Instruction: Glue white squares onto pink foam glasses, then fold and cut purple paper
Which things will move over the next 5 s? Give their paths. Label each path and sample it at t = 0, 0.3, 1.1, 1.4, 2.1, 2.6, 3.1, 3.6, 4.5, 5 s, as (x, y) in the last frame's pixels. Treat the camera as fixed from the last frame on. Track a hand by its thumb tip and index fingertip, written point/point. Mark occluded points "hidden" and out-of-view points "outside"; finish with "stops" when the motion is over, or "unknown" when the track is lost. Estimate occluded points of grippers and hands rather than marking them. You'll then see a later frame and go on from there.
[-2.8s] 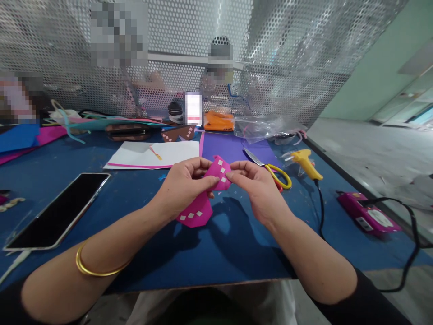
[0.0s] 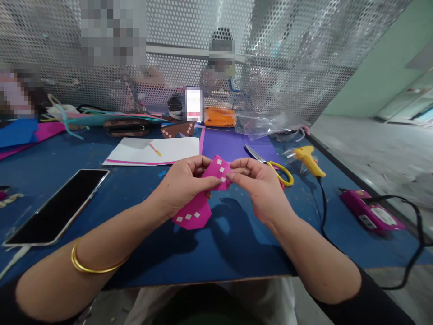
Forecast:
pink foam glasses with white squares: (204, 191) (205, 192) (204, 179) (206, 179) (223, 149) (219, 150) (218, 151) (218, 151) (218, 151) (217, 155)
left hand: (226, 180)/(221, 173) (226, 181)/(221, 173) (217, 172)/(218, 174) (216, 160)/(218, 168) (172, 129)/(187, 155) (210, 154)/(205, 154) stops
right hand: (225, 173)/(230, 167) (226, 173)/(231, 168) (231, 172)/(230, 164) (231, 165)/(235, 161) (256, 147)/(260, 146) (252, 149)/(256, 149) (236, 158)/(241, 151) (242, 154)/(246, 150) (263, 141)/(251, 148) (249, 151)/(248, 149)

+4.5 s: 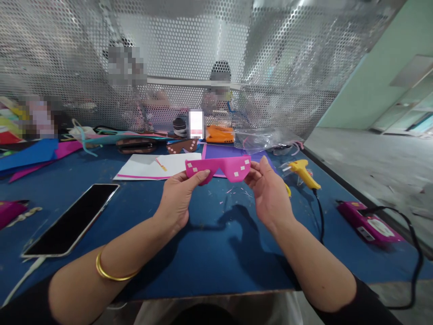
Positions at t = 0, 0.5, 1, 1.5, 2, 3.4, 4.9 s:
pink foam glasses with white squares: hidden (205, 171) hidden hidden hidden (188, 164) (185, 144)
left hand: (212, 170)/(207, 169) (213, 169)/(208, 167) (212, 172)/(205, 167) (217, 178)/(211, 175) (202, 167)/(201, 155) (183, 156)/(185, 156) (177, 148)/(180, 147)
right hand: (257, 158)/(248, 163) (246, 166)/(246, 165) (260, 159)/(260, 154) (234, 176)/(231, 180) (239, 176)/(237, 181) (222, 190)/(224, 196) (219, 197)/(223, 203)

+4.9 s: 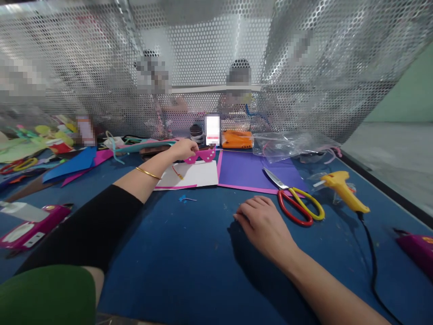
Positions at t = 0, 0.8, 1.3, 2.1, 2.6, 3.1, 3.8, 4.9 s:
pink foam glasses with white squares: (201, 156) (203, 153) (185, 177) stops
purple paper sheet: (256, 170) (256, 170) (256, 170) (262, 167) (258, 156) (262, 163) (270, 177) (276, 144)
scissors with red and yellow handles: (288, 194) (288, 194) (288, 194) (283, 188) (287, 182) (280, 188) (288, 205) (288, 205)
brown and black glasses cutouts: (194, 164) (194, 164) (194, 164) hidden hidden hidden hidden (174, 157)
left hand: (193, 155)/(197, 154) (195, 151)/(197, 149) (222, 174)/(222, 173) (233, 178)/(233, 171) (223, 143)/(222, 146) unknown
right hand: (237, 213)/(240, 220) (235, 215)/(240, 222) (250, 202)/(253, 208) (293, 200)/(293, 192) (294, 192)/(298, 184) (288, 195)/(289, 192) (307, 183)/(304, 172) (324, 182)/(317, 172)

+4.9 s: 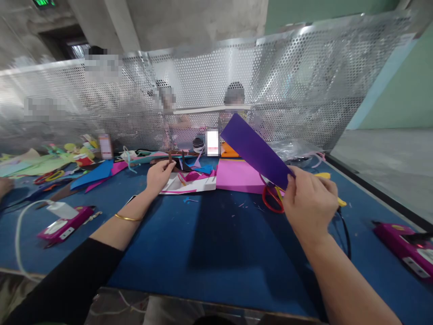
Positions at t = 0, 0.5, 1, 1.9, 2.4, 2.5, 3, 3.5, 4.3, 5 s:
purple paper sheet: (257, 150) (255, 152) (252, 153) (267, 178) stops
brown and black glasses cutouts: (180, 165) (190, 169) (194, 178) (188, 179) (187, 177) (185, 177) (191, 177) (193, 182) (192, 205) (193, 204)
lilac and blue glasses cutouts: (202, 168) (206, 168) (198, 171) (175, 170) (164, 164) (163, 163) (182, 166) (174, 165) stops
left hand: (174, 163)/(176, 164) (188, 161)/(190, 168) (181, 170)/(184, 170) (173, 170)/(175, 170) (174, 172)/(177, 175) (175, 173)/(178, 176) (190, 183)/(194, 185) (183, 170)/(195, 175) (197, 193)/(199, 190) (195, 195)/(203, 193)
right hand: (291, 176)/(288, 169) (290, 179)/(284, 171) (288, 181)/(283, 170) (251, 192)/(247, 187) (204, 171)/(199, 169) (202, 177)/(195, 173) (210, 174)/(211, 176) (209, 178)/(208, 181) (194, 187)/(195, 188) (198, 178)/(199, 181)

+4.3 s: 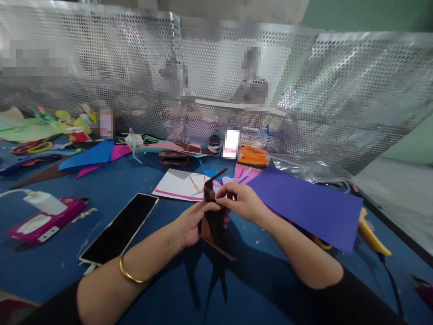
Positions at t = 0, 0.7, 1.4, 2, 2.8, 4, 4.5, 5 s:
brown and black glasses cutouts: (214, 221) (218, 222) (214, 228) (185, 193) (185, 196) (190, 198) (196, 202) (197, 209)
lilac and blue glasses cutouts: (215, 183) (215, 183) (215, 183) (217, 182) (212, 178) (216, 154) (190, 180) (196, 216)
left hand: (222, 208)/(225, 205) (224, 213)/(233, 211) (230, 216)/(232, 214) (190, 174)/(192, 173) (191, 177)/(193, 177) (194, 174)/(197, 180) (204, 177)/(202, 191) (206, 190)/(209, 189)
right hand: (218, 200)/(219, 200) (225, 189)/(225, 192) (220, 193)/(216, 192) (234, 184)/(230, 183) (226, 183)/(226, 185) (230, 165)/(229, 164) (213, 197)/(210, 191) (209, 199)/(212, 191)

